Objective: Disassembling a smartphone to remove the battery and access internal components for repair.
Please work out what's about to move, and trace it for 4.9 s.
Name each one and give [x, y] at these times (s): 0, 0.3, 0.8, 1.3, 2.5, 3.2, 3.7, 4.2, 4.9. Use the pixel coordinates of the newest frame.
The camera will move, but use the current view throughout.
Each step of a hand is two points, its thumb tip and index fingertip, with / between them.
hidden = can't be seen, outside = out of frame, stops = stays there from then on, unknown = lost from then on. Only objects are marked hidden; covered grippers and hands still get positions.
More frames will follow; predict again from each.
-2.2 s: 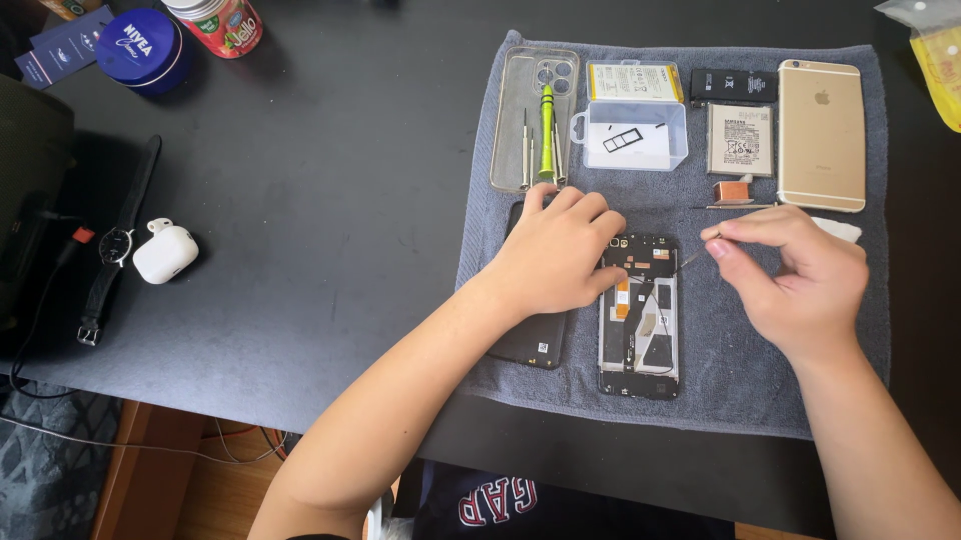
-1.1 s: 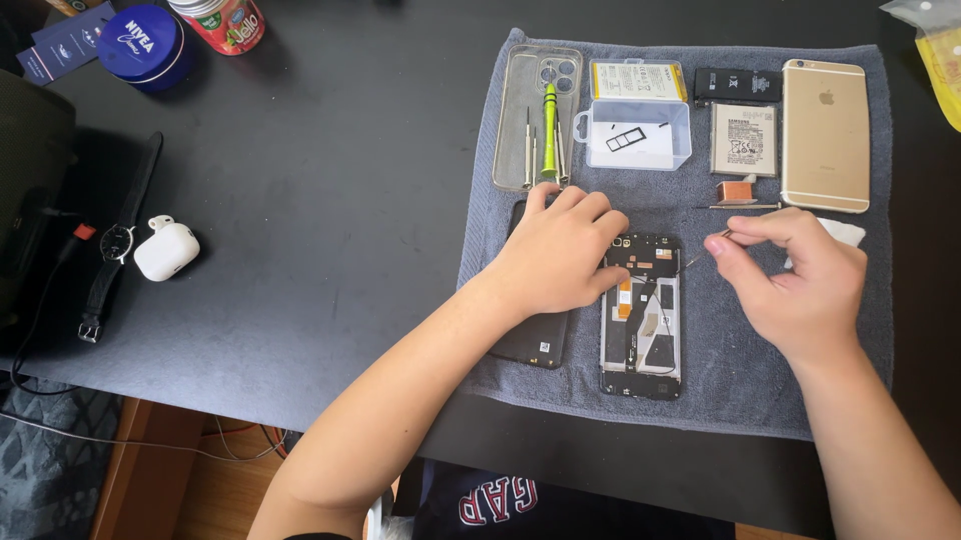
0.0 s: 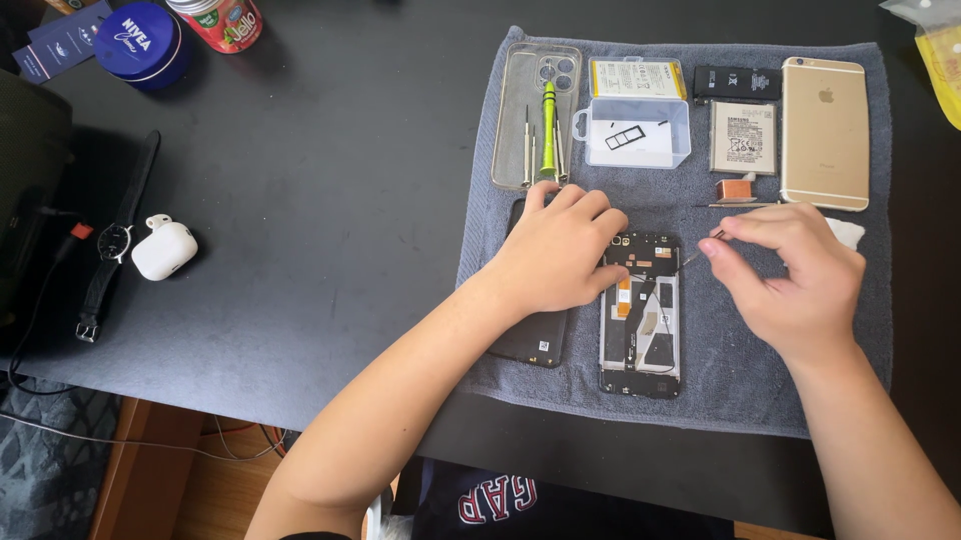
left hand: [624, 273]/[611, 233] [623, 272]/[610, 234] [624, 273]/[611, 232] [624, 273]/[609, 233] [623, 274]/[611, 233] [624, 273]/[611, 233] [624, 274]/[610, 232] [623, 275]/[609, 232] [636, 276]/[645, 246]

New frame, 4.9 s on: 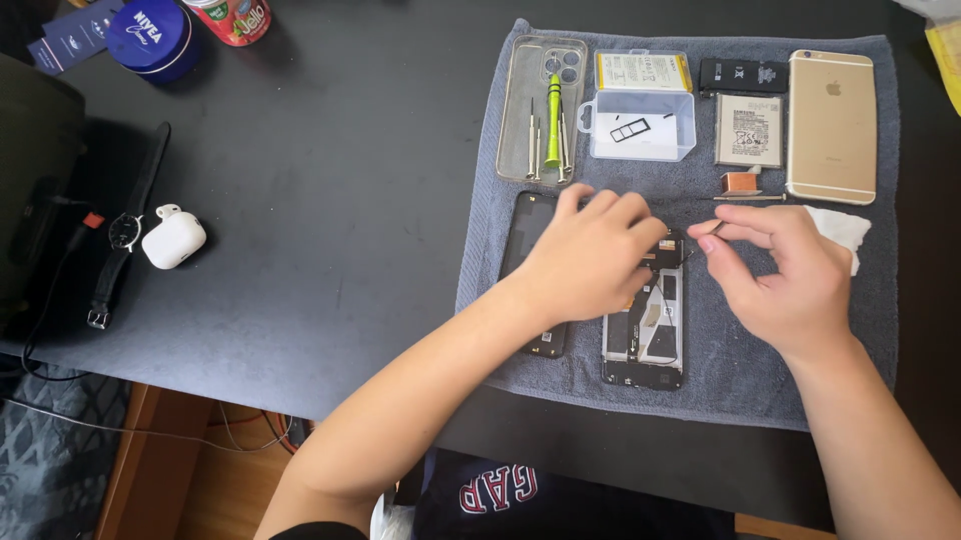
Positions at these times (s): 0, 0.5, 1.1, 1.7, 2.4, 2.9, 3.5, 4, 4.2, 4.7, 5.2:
small silver precision screwdriver with dark tip: [704, 235] [736, 231] [744, 224] [770, 214] stops
left hand: [639, 268]/[649, 239] [649, 258]/[666, 258] [658, 262]/[678, 265] [699, 259]/[697, 264] [690, 266]/[698, 270] [688, 276]/[700, 277] [696, 266]/[696, 281] [696, 263]/[702, 267] [695, 262]/[700, 270] [689, 273]/[702, 281] [691, 270]/[701, 277]
right hand: [710, 231]/[724, 214] [749, 217]/[770, 195] [754, 213]/[778, 191] [786, 202]/[815, 184] stops

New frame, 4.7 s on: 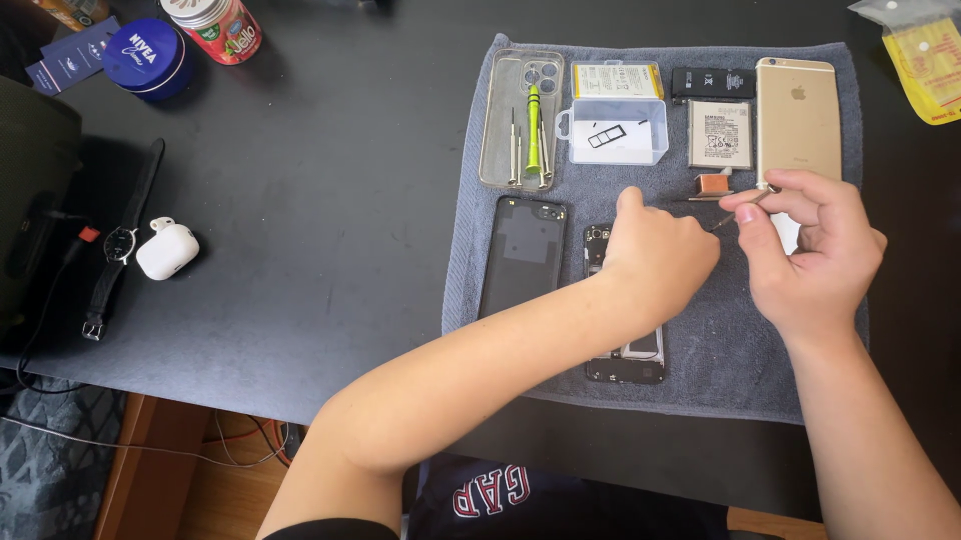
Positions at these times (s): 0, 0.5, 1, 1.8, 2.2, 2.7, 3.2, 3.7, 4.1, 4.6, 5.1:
small silver precision screwdriver with dark tip: [739, 208] [739, 209] [738, 208] [738, 212] [733, 215] [737, 215] [690, 233] [655, 242] stops
left hand: [669, 272]/[681, 279] [670, 269]/[681, 275] [666, 271]/[679, 278] [674, 243]/[673, 223] [637, 104]/[639, 90] [606, 117]/[648, 83] [606, 278]/[604, 224] [603, 262]/[598, 237] stops
right hand: [748, 200]/[773, 181] [748, 200]/[774, 180] [748, 199]/[772, 180] [750, 198]/[773, 180] [746, 202]/[767, 185] [747, 202]/[768, 184] [695, 221]/[720, 213] [660, 232]/[682, 219] stops

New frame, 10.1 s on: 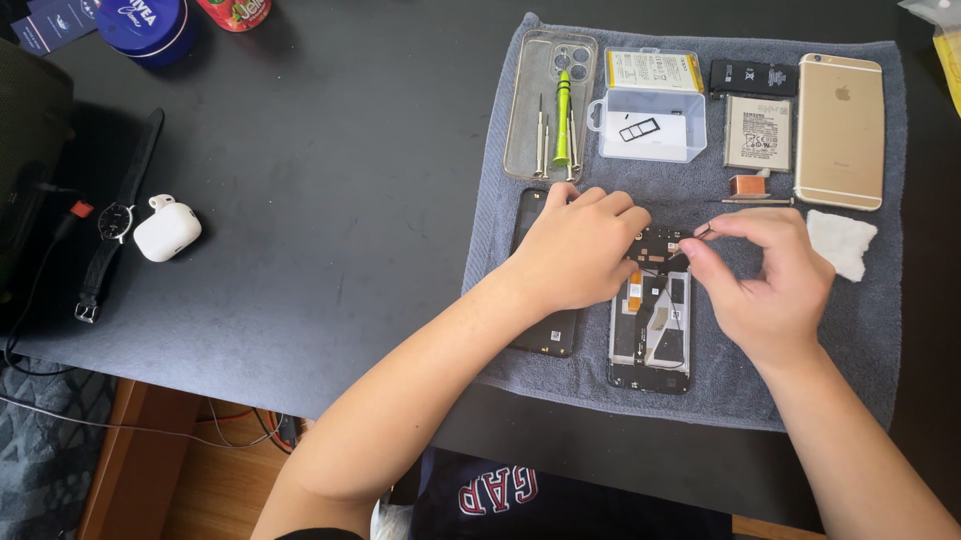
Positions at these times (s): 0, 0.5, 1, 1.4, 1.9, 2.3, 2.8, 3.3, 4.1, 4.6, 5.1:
small silver precision screwdriver with dark tip: [688, 245] [684, 242] [683, 242] [684, 243] [682, 242] [684, 241] [721, 227] [724, 218] [687, 196] [682, 200] [678, 202]
right hand: [688, 236]/[721, 227] [698, 236]/[712, 221] [693, 238]/[710, 223] [688, 235]/[712, 224] [688, 237]/[706, 220] [696, 239]/[709, 219] [734, 223]/[767, 204] [734, 213]/[763, 197] [700, 183]/[729, 166] [696, 189]/[721, 173] [692, 190]/[713, 172]

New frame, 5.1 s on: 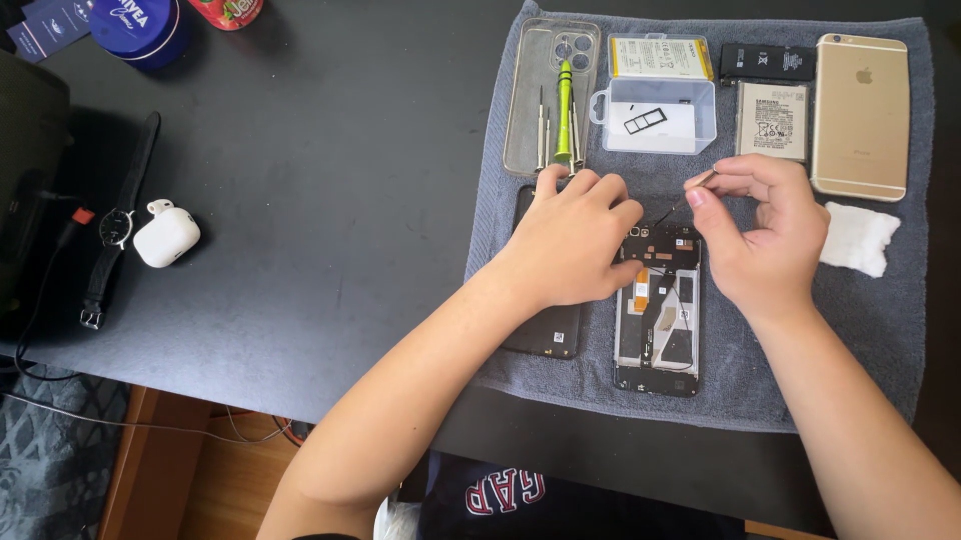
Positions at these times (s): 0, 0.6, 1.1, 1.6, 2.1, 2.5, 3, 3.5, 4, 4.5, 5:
right hand: [699, 186]/[722, 166] [692, 184]/[718, 175] [694, 183]/[721, 170] [696, 182]/[724, 171] [692, 187]/[713, 173] [693, 194]/[706, 181] [698, 186]/[714, 175] stops

